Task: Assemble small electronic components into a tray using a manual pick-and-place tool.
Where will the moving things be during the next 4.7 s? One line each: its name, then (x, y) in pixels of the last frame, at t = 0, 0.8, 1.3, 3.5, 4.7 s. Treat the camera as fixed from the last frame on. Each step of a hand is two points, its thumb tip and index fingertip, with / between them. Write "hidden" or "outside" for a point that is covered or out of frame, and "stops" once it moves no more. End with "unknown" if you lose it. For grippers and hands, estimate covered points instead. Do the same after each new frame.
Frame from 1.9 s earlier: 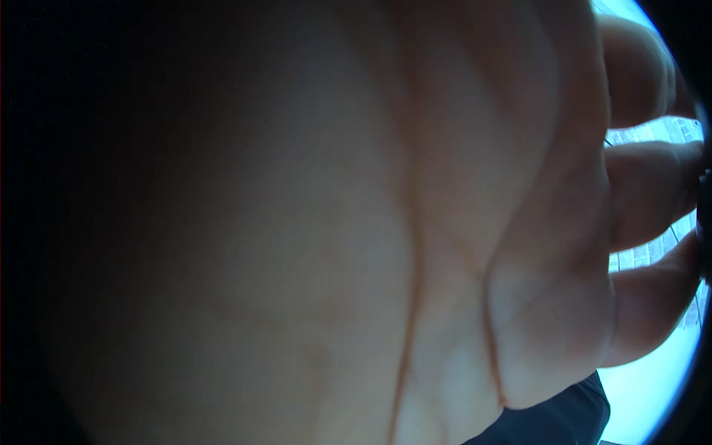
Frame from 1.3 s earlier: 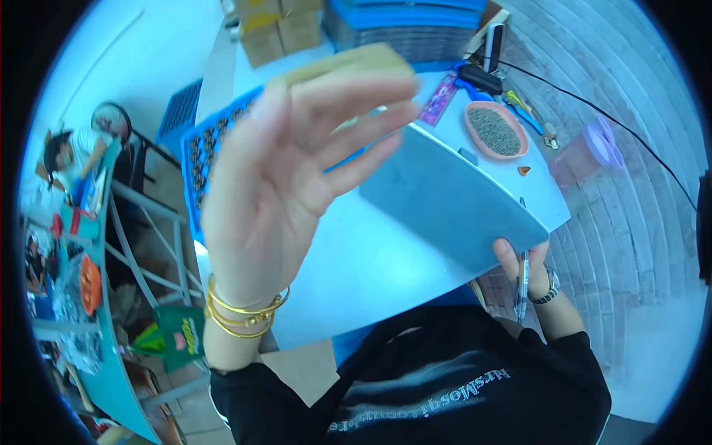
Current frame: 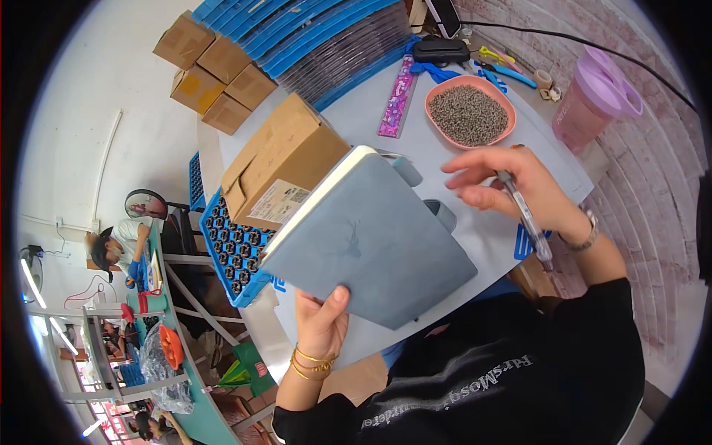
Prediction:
gray-blue notebook: (369, 239) (344, 287) (356, 276) hidden hidden
clear and black pen: (525, 219) (565, 128) (417, 166) hidden hidden
cardboard box with white label: (284, 165) (284, 165) (284, 165) (276, 168) (191, 293)
left hand: (345, 288)/(326, 246) (355, 309)/(316, 276) (365, 302)/(333, 268) (283, 197)/(227, 157) (190, 293)/(187, 308)
right hand: (464, 224)/(444, 182) (451, 199)/(499, 174) (396, 249)/(440, 211) outside (414, 191)/(414, 184)

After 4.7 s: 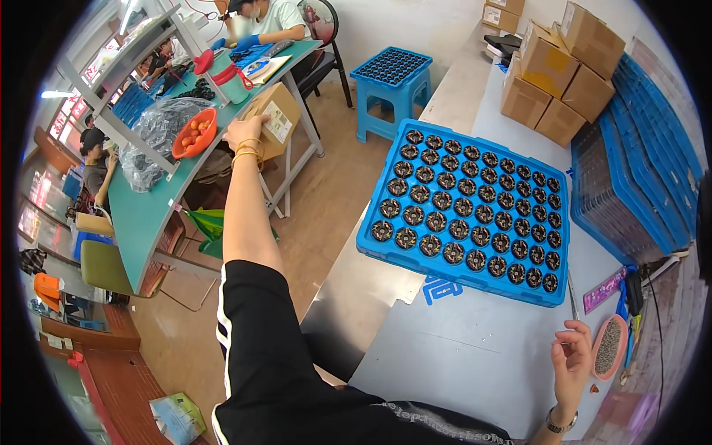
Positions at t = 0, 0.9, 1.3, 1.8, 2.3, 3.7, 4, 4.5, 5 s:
cardboard box with white label: (270, 120) (292, 101) (299, 101) (293, 102) (304, 53) hidden hidden hidden hidden
blue tray of round black components: (473, 208) (473, 208) (473, 208) (473, 208) (473, 208) (473, 208) (494, 219) (489, 212) (466, 218)
metal tweezers: (573, 298) (573, 298) (573, 298) (573, 298) (573, 298) (567, 309) (571, 310) (603, 312) (594, 228)
left hand: (268, 119)/(245, 122) (287, 99)/(262, 98) (296, 100)/(270, 100) (292, 99)/(266, 101) (320, 61)/(281, 38) (429, 271)/(442, 233) (468, 291)/(480, 275) (469, 292)/(477, 281) (445, 299)/(467, 280)
right hand: (555, 344)/(558, 338) (556, 345)/(559, 338) (558, 343)/(560, 337) (557, 338)/(560, 334) (566, 339)/(568, 333) (565, 318)/(572, 305) (575, 328)/(582, 318) (605, 301)/(597, 291) (575, 233)/(579, 234)

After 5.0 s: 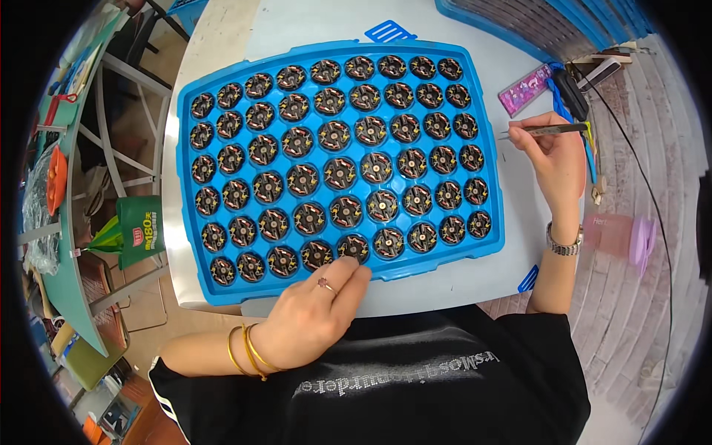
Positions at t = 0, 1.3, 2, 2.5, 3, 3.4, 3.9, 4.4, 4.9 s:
blue tray of round black components: (336, 159) (285, 145) stops
metal tweezers: (545, 130) (521, 137) (495, 143) (491, 209) (481, 75) (468, 89) (468, 115) (456, 112) (452, 114)
left hand: (345, 295)/(361, 268) (335, 226)/(353, 209) (362, 256)/(396, 219) (361, 282)/(403, 232) (352, 137)/(381, 105) (343, 157)/(378, 126) (333, 182)/(374, 159) (333, 184)/(370, 158) (330, 185)/(368, 156)
right hand: (514, 128)/(520, 125) (481, 147)/(494, 139) (457, 161)/(476, 157) (440, 228)/(459, 222) (434, 90)/(450, 89) (432, 109)/(447, 108) (427, 131)/(444, 127) stops

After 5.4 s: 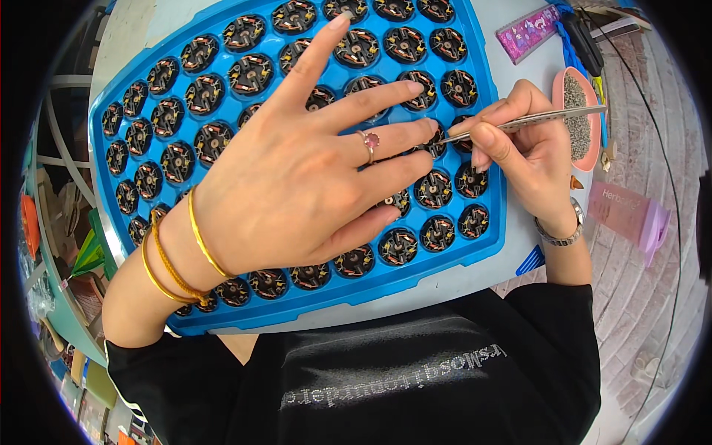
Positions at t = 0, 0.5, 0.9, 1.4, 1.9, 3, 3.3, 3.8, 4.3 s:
metal tweezers: (523, 121) (512, 160) (530, 145) (528, 132) (539, 186) (528, 188) (523, 177) (517, 254) (525, 195)
right hand: (473, 129)/(492, 126) (461, 163)/(482, 149) (480, 142)/(499, 140) (474, 137)/(492, 132) (488, 191)/(509, 186) (472, 186)/(492, 179) (467, 184)/(490, 176) (450, 221)/(474, 226) (472, 197)/(493, 186)

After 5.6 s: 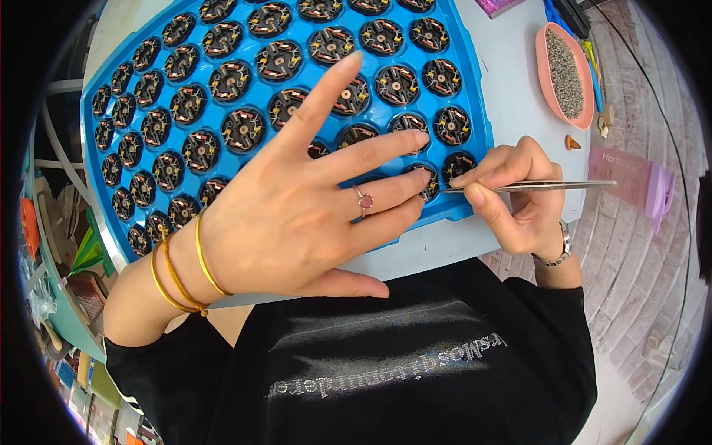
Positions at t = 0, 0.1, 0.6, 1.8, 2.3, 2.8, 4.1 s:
metal tweezers: (528, 186) (528, 191) (528, 181) (513, 273) (493, 288) (528, 194) (528, 174)
right hand: (467, 193)/(488, 184) (464, 193)/(485, 185) (467, 183)/(490, 176) (462, 231)/(471, 232) (461, 227)/(459, 230) (467, 198)/(493, 189) (474, 183)/(490, 177)

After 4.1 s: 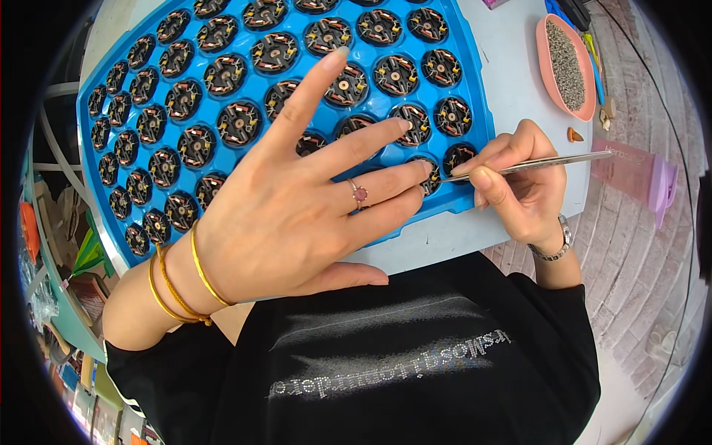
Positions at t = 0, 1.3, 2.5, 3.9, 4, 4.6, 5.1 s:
metal tweezers: (527, 166) (492, 199) (507, 180) (508, 179) (509, 177) (503, 101) (500, 104)
left hand: (377, 285)/(406, 200) (324, 276)/(375, 220) (342, 284)/(375, 220) (344, 266)/(376, 215) (343, 261)/(376, 213) (319, 242)/(368, 172) (321, 216)/(373, 162)
right hand: (471, 176)/(488, 169) (427, 208)/(446, 198) (434, 186)/(451, 180) (437, 191)/(461, 182) (437, 190)/(461, 179) (433, 123)/(456, 107) (428, 125)/(439, 116)

